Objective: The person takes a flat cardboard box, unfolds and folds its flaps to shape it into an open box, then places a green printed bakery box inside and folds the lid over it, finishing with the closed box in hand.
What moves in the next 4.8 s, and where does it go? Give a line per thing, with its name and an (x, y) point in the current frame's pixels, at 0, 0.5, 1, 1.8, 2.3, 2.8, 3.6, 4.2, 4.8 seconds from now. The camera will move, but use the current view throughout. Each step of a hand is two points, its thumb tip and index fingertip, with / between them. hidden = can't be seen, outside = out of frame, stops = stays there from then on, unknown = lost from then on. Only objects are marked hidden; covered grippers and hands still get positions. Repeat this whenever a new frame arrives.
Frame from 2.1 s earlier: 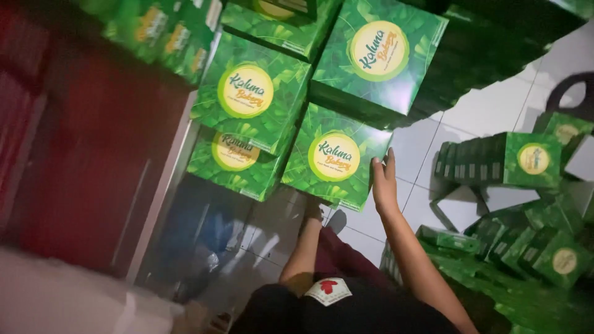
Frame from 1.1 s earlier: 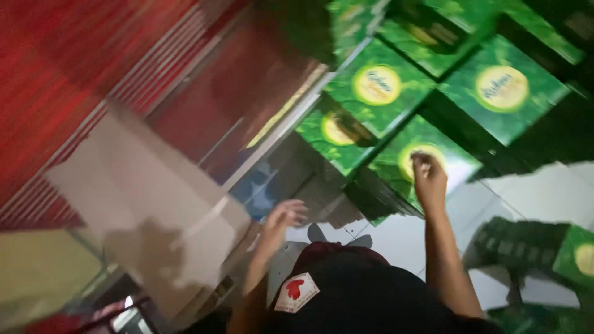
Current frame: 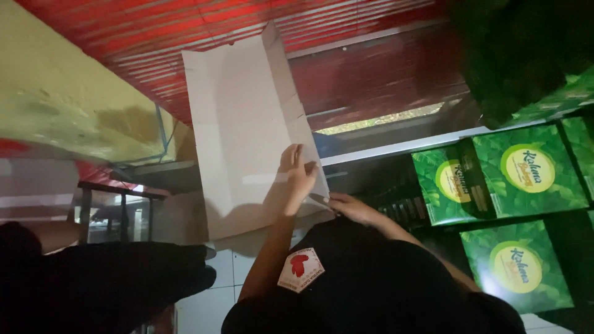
foldable cardboard bakery box with green print: (249, 135) (249, 135) (249, 135) (255, 129) (258, 126) (232, 123) (283, 121) (281, 127) (263, 134)
white and green cardboard strip: hidden hidden hidden hidden hidden hidden hidden (319, 151) (205, 111)
left hand: (317, 165)/(301, 147) (313, 157)/(297, 143) (312, 125)/(299, 112) (303, 102)/(298, 98) (274, 97)/(272, 98) (232, 100)/(235, 95) (348, 157)/(336, 135) (321, 162)/(317, 160) (235, 169)/(238, 169)
right hand: (325, 202)/(321, 199) (336, 196)/(330, 200) (356, 185)/(351, 191) (359, 180)/(354, 184) (337, 188)/(326, 184) (324, 184)/(319, 184) (346, 139)/(339, 132) (339, 150)/(340, 141) (311, 139)/(312, 123)

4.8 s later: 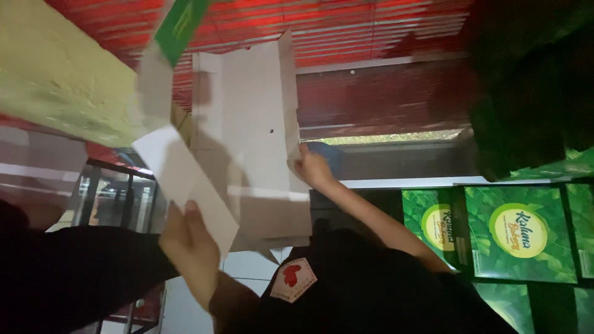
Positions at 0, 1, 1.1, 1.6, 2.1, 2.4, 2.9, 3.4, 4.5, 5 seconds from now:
foldable cardboard bakery box with green print: (255, 148) (297, 139) (285, 137) (276, 138) (274, 140) (279, 148) (278, 147) (277, 147) (284, 148) (283, 147)
left hand: (192, 204)/(198, 203) (358, 214)/(362, 203) (354, 210)/(357, 200) (328, 213)/(331, 204) (306, 205)/(300, 217) (328, 203)/(317, 215) (327, 201)/(320, 211) (332, 202)/(325, 212) (341, 199)/(334, 209) (332, 208)/(330, 196)
right hand: (298, 164)/(303, 147) (362, 185)/(358, 182) (350, 191)/(346, 189) (333, 190)/(337, 189) (334, 192)/(335, 196) (338, 203)/(344, 206) (340, 200)/(344, 201) (338, 202)/(342, 206) (341, 201)/(345, 204) (338, 207)/(339, 205)

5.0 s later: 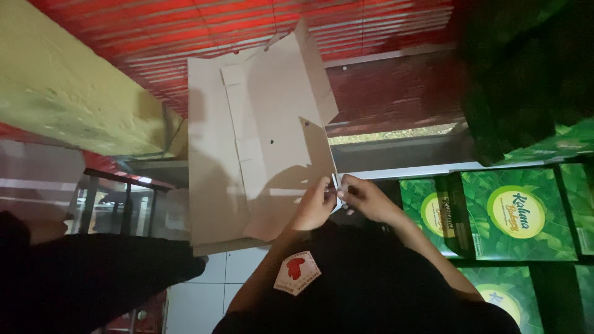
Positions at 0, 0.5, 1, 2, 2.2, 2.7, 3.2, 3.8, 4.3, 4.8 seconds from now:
foldable cardboard bakery box with green print: (283, 139) (283, 143) (279, 155) (288, 158) (286, 156) (281, 161) (278, 159) (276, 148) (263, 161) (268, 157)
left hand: (334, 197)/(332, 186) (337, 201)/(340, 197) (314, 127)/(308, 126) (303, 141)/(304, 132) (312, 152)/(314, 143) (330, 165)/(326, 155) (329, 150)/(329, 148) (330, 159)/(323, 157) (295, 126)/(278, 92) (292, 135)/(292, 131)
right hand: (341, 196)/(341, 194) (335, 204)/(346, 190) (329, 226)/(334, 180) (344, 158)/(349, 165) (342, 157)/(348, 164) (336, 152)/(345, 161) (337, 158)/(340, 156) (324, 121)/(331, 113) (322, 131)/(308, 117) (312, 119)/(322, 124)

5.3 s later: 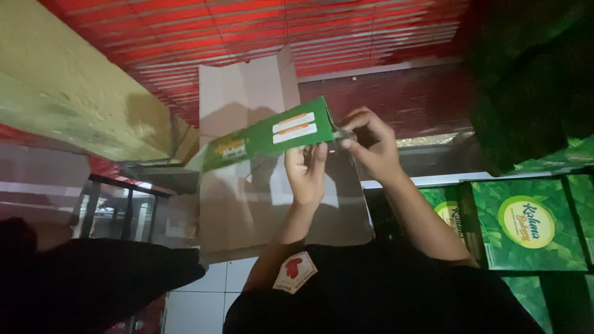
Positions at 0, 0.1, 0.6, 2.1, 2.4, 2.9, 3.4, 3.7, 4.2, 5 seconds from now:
foldable cardboard bakery box with green print: (295, 169) (298, 170) (307, 172) (365, 167) (368, 167) (365, 168) (369, 157) (370, 177) (375, 169) (379, 169)
left hand: (327, 149)/(318, 138) (332, 151)/(326, 138) (315, 142)/(281, 137) (333, 151)/(330, 148) (337, 155)/(335, 156) (327, 161)/(318, 135) (305, 174)/(297, 153) (308, 163)/(295, 151) (312, 161)/(301, 155) (314, 178)/(312, 174)
right hand: (338, 141)/(345, 137) (339, 146)/(346, 142) (353, 166)/(366, 149) (342, 165)/(347, 136) (347, 156)/(353, 141) (324, 148)/(323, 145) (305, 161)/(317, 152) (312, 170)/(320, 163) (319, 180)/(320, 174) (321, 173)/(321, 168)

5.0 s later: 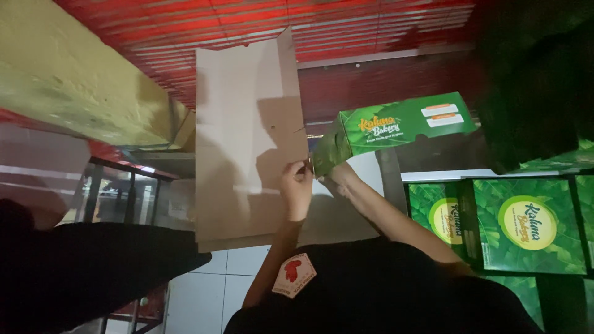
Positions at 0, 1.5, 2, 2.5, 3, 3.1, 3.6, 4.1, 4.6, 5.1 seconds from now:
foldable cardboard bakery box with green print: (376, 162) (342, 119) (342, 117) (349, 113) (344, 111) (344, 111) (354, 112) (357, 120) (353, 117) (353, 124)
left hand: (308, 171)/(306, 166) (301, 186)/(295, 183) (294, 190)/(297, 189) (305, 185)/(299, 191) (307, 189)/(297, 202) (306, 189)/(299, 201) (312, 188)/(311, 194) (323, 195)/(315, 196) (310, 186)/(305, 194) (308, 191)/(304, 190)
right hand: (316, 164)/(317, 158) (323, 198)/(325, 197) (331, 191)/(334, 192) (322, 196)/(323, 196) (322, 195)/(322, 193) (323, 195)/(321, 191) (323, 200)/(326, 202) (326, 197)/(324, 188) (315, 184)/(311, 186) (310, 194)/(308, 193)

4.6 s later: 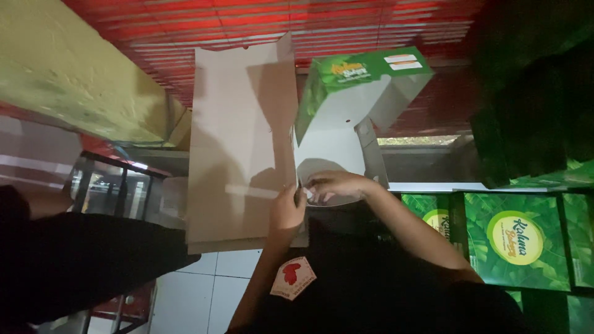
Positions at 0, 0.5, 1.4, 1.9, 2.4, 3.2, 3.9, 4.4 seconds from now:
foldable cardboard bakery box with green print: (351, 125) (350, 132) (353, 141) (372, 157) (373, 155) (373, 155) (375, 143) (409, 99)
left hand: (305, 192)/(298, 199) (302, 197)/(298, 195) (301, 137)/(293, 133) (322, 130)/(324, 114) (315, 130)/(319, 115) (337, 160)/(326, 146) (336, 159)/(331, 145) (316, 157)/(303, 139)
right hand: (310, 190)/(305, 191) (304, 200)/(302, 198) (381, 152)/(398, 145) (412, 142)/(415, 122) (420, 150)/(425, 125) (409, 176)/(414, 161) (410, 159)/(421, 149) (368, 138)/(387, 117)

